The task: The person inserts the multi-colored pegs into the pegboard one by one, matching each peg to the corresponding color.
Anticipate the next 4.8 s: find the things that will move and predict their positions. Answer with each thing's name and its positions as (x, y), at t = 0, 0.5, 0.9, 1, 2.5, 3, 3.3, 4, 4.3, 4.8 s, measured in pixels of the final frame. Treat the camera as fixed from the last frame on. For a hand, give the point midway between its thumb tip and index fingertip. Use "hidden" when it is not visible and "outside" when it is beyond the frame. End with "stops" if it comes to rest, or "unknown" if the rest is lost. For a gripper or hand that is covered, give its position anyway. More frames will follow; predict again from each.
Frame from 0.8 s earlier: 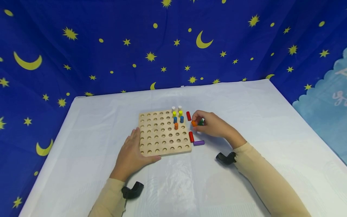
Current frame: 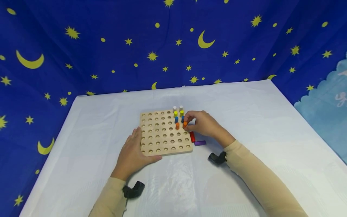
green peg: (200, 123) (200, 123) (199, 122) (200, 123) (190, 126) (180, 130) stops
right hand: (183, 126) (197, 123) (198, 125) (198, 125) (188, 129) (179, 134) (177, 133) (177, 134) (181, 132) (200, 119)

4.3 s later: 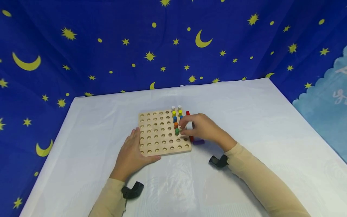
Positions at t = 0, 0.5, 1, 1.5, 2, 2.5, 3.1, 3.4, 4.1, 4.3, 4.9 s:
green peg: (201, 117) (201, 117) (200, 117) (200, 118) (198, 118) (191, 124) (185, 129) stops
right hand: (179, 132) (198, 118) (198, 119) (198, 120) (195, 120) (189, 128) (182, 132) (182, 133) (195, 141) (197, 144) (195, 139)

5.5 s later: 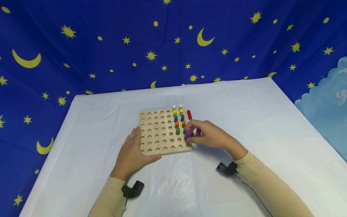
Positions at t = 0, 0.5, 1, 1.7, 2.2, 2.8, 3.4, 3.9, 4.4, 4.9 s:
purple peg: (188, 134) (179, 136) stops
purple peg: (213, 129) (213, 129) (213, 129) (213, 129) (213, 128) (212, 130) (208, 126) (198, 128) (189, 133) (186, 135)
right hand: (186, 138) (178, 139) (178, 140) (197, 130) (210, 129) (211, 132) (207, 130) (197, 132) (187, 137) (185, 140)

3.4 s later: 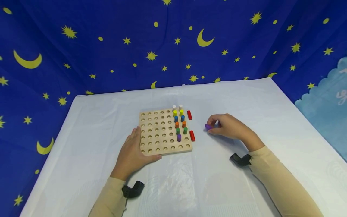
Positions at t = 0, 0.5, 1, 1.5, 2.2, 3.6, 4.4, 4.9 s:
purple peg: (208, 127) (198, 129) (189, 133) (186, 135) stops
red peg: (192, 136) (192, 136) hidden hidden (192, 134) (190, 136) (181, 142) (180, 144)
right hand: (207, 130) (197, 132) (187, 138) (185, 140) (191, 137) (187, 140) (179, 147) (179, 148)

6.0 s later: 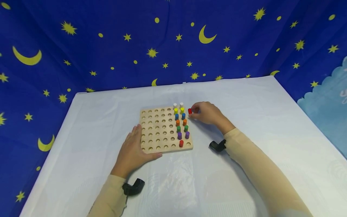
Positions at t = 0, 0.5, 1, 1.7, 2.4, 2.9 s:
red peg: (190, 112) (194, 118) (205, 127) (191, 135) (188, 140) (188, 140)
right hand: (189, 114) (195, 120) (204, 130) (190, 140) (187, 145) (187, 144)

